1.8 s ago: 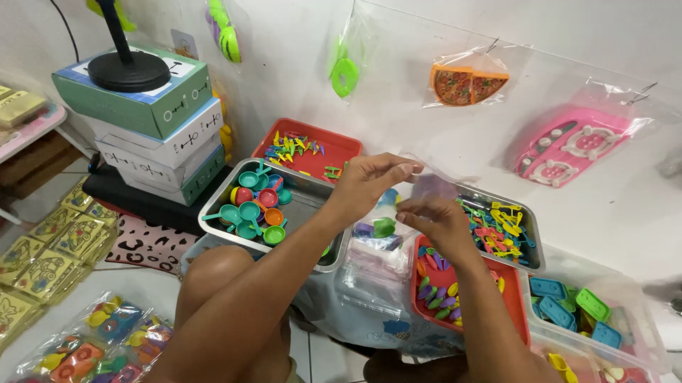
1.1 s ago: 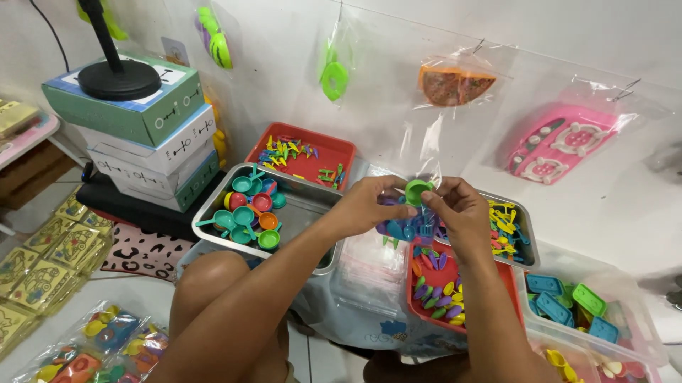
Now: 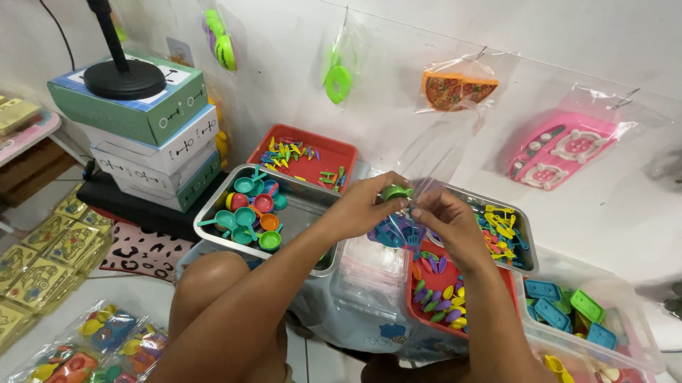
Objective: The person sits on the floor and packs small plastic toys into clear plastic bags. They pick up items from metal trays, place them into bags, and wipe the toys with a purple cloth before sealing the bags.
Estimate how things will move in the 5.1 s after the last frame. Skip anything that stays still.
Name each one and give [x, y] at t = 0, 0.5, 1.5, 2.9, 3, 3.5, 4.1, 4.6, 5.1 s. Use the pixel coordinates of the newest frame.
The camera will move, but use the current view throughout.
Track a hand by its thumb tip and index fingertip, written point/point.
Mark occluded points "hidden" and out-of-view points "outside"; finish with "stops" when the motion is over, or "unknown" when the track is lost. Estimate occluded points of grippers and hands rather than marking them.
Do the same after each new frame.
clear plastic bag of toys: [408, 197] [401, 201] [401, 204] [383, 204] [385, 206] [390, 209] [392, 206] [398, 197] [417, 196]
blue toy pan: [384, 200] [384, 200] [384, 200] [478, 157] [505, 154] [431, 176] [408, 207] [412, 212] [430, 205]
left hand: [405, 204]/[412, 187] [411, 199]/[412, 196] [400, 173]/[407, 170] [400, 184]/[402, 187] [400, 186]/[402, 188] [402, 192]/[405, 187] [399, 187]/[405, 181] [405, 193]/[405, 164] [406, 220]/[412, 201]
right hand: [411, 214]/[415, 205] [415, 206]/[417, 203] [407, 215]/[406, 209] [495, 155]/[505, 153] [531, 154]/[540, 154] [445, 166]/[445, 166] [434, 167]/[447, 148] [409, 196]/[412, 188] [432, 181]/[441, 178]

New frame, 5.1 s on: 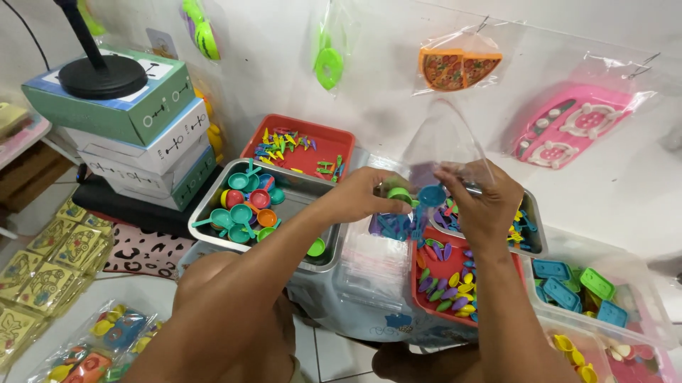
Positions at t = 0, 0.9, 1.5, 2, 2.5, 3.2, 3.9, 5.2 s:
clear plastic bag of toys: [418, 186] [410, 180] [398, 169] [402, 169] [410, 170] [408, 170] [418, 183] [398, 188]
blue toy pan: [432, 196] [424, 183] [415, 165] [410, 158] [420, 166] [418, 162] [426, 188] hidden
left hand: [408, 212]/[413, 191] [405, 201]/[409, 171] [405, 192]/[405, 177] [402, 173]/[399, 171] [411, 176]/[407, 176] [410, 178]/[408, 154] [415, 203]/[417, 165] [405, 178]/[405, 167]
right hand: [434, 169]/[443, 166] [426, 175]/[437, 172] [419, 182]/[429, 158] [409, 187]/[417, 171] [405, 189]/[413, 187] [411, 188]/[419, 179] [435, 181]/[439, 185] [404, 205]/[405, 189]

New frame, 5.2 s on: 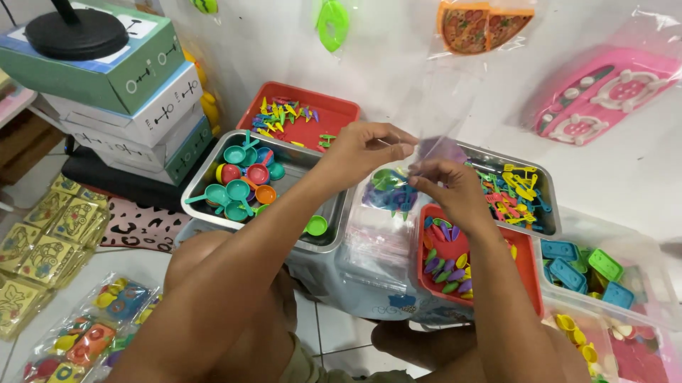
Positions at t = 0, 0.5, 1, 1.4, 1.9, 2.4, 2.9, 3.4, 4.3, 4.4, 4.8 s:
clear plastic bag of toys: [403, 165] [397, 171] [392, 172] [391, 170] [393, 184] [394, 198] [392, 193] [396, 191] [401, 178] [408, 177] [394, 176]
blue toy pan: hidden [406, 188] [401, 190] [399, 191] [403, 199] [404, 217] [402, 217] [402, 216] [408, 196] [415, 198] [398, 196]
pair of yellow toy vegetables: hidden [403, 174] [403, 174] [429, 144] [469, 139] [450, 152] [458, 156] [441, 164] [405, 186] [416, 184] [402, 187]
left hand: [412, 153]/[412, 142] [403, 155]/[408, 147] [402, 147]/[407, 142] [405, 142]/[410, 136] [421, 153]/[424, 149] [425, 176]/[427, 164] [426, 171]/[426, 163] [425, 168]/[428, 157] [420, 154]/[424, 123] [417, 148]/[424, 137] [408, 145]/[414, 134]
right hand: [409, 182]/[411, 165] [427, 193]/[424, 162] [413, 174]/[409, 172] [430, 153]/[433, 139] [479, 144]/[498, 127] [458, 157]/[467, 143] [470, 159]/[478, 142] [456, 164]/[455, 151] [428, 163]/[426, 153] [431, 159]/[424, 148] [408, 184]/[406, 153]

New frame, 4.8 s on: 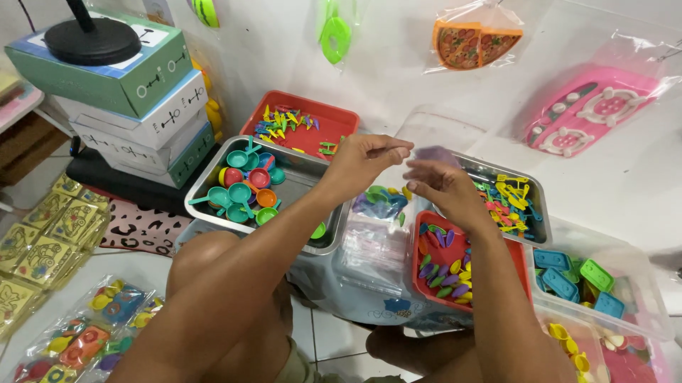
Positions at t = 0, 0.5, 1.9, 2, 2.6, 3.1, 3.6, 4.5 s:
clear plastic bag of toys: [394, 181] [387, 171] [402, 204] [401, 204] [403, 190] [401, 185] [402, 192] [403, 196]
pair of yellow toy vegetables: [402, 191] [389, 176] [411, 218] [410, 217] [412, 198] [416, 192] [412, 189] hidden
pair of green toy vegetables: [401, 218] [392, 213] [463, 159] [457, 165] [422, 192] [424, 190] [423, 189] hidden
left hand: [408, 152]/[413, 142] [393, 148]/[400, 140] [429, 191]/[438, 180] [432, 192]/[435, 177] [418, 159]/[424, 149] [401, 162]/[405, 150] [391, 181]/[395, 164] [392, 176]/[393, 181]
right hand: [407, 189]/[405, 160] [403, 216]/[404, 210] [467, 165]/[481, 155] [458, 176]/[475, 163] [429, 193]/[442, 150] [427, 184]/[425, 174] [428, 189]/[431, 186] [465, 153]/[433, 179]

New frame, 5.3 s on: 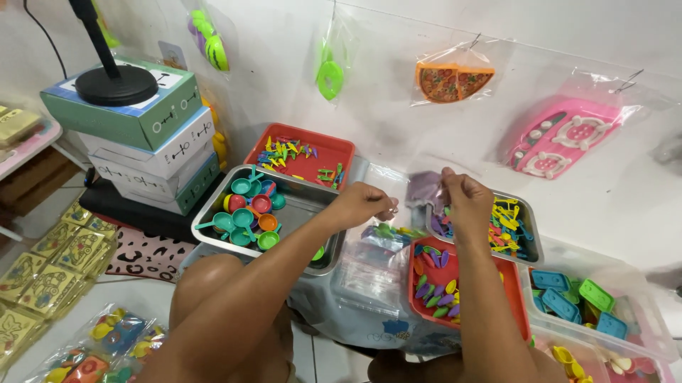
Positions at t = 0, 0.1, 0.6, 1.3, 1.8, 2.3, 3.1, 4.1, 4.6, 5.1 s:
clear plastic bag of toys: [394, 221] [392, 224] [397, 214] [389, 210] [389, 208] [422, 222] [409, 217] [410, 217] [398, 222] [415, 280]
blue toy pan: hidden hidden hidden hidden hidden [435, 214] [425, 209] [427, 207] [412, 208] [433, 284]
pair of yellow toy vegetables: [405, 231] [403, 230] [409, 208] [400, 205] [404, 203] [410, 200] [422, 195] hidden hidden hidden
pair of green toy vegetables: [417, 234] [415, 232] [420, 204] [412, 205] [414, 203] [443, 198] [428, 182] [429, 183] hidden hidden
left hand: [392, 202]/[395, 209] [391, 200]/[394, 207] [383, 201]/[385, 191] [378, 193]/[381, 169] [380, 191]/[382, 185] [407, 237]/[400, 182] [397, 220]/[392, 200] [406, 238]/[402, 225] [400, 227]/[401, 204] [417, 290]/[429, 270]
right hand: [446, 169]/[439, 188] [465, 169]/[445, 183] [429, 194]/[426, 197] [420, 202]/[427, 184] [423, 199]/[425, 189] [451, 186]/[452, 177] [410, 206]/[423, 188] [413, 213]/[429, 198] [401, 214]/[426, 184] [423, 240]/[426, 230]

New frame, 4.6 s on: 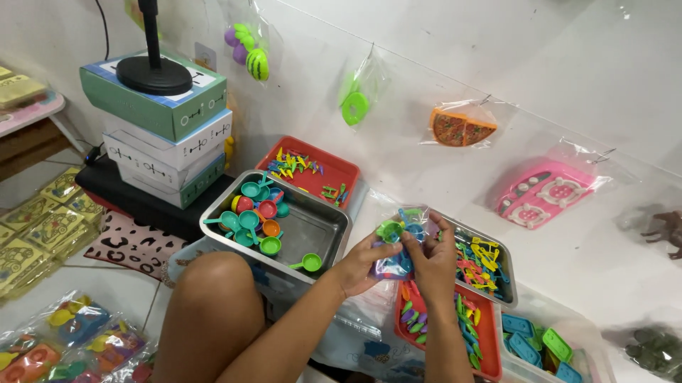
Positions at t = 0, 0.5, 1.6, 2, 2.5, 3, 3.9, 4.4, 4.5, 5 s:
clear plastic bag of toys: [401, 243] [409, 298] [414, 278] [413, 249] [410, 252] [406, 256] [415, 245] [411, 237] stops
blue toy pan: [415, 232] [426, 305] [431, 286] [425, 247] [424, 254] [423, 257] [433, 239] [424, 230] stops
pair of green toy vegetables: hidden hidden hidden [437, 225] [435, 232] [433, 233] [432, 214] [421, 207] stops
left hand: [402, 248]/[404, 227] [411, 308]/[423, 291] [415, 290]/[413, 273] [404, 248]/[368, 215] [395, 230]/[381, 225] [389, 230]/[385, 227] [406, 275]/[403, 238] [406, 257]/[400, 241] stops
right hand: [405, 235]/[430, 212] [421, 262]/[424, 254] [438, 255]/[439, 238] [416, 265]/[421, 258] [412, 270]/[417, 238] [406, 278]/[412, 253] [414, 261]/[426, 243] [428, 243]/[424, 239] [461, 231]/[433, 245] [417, 255]/[419, 237]

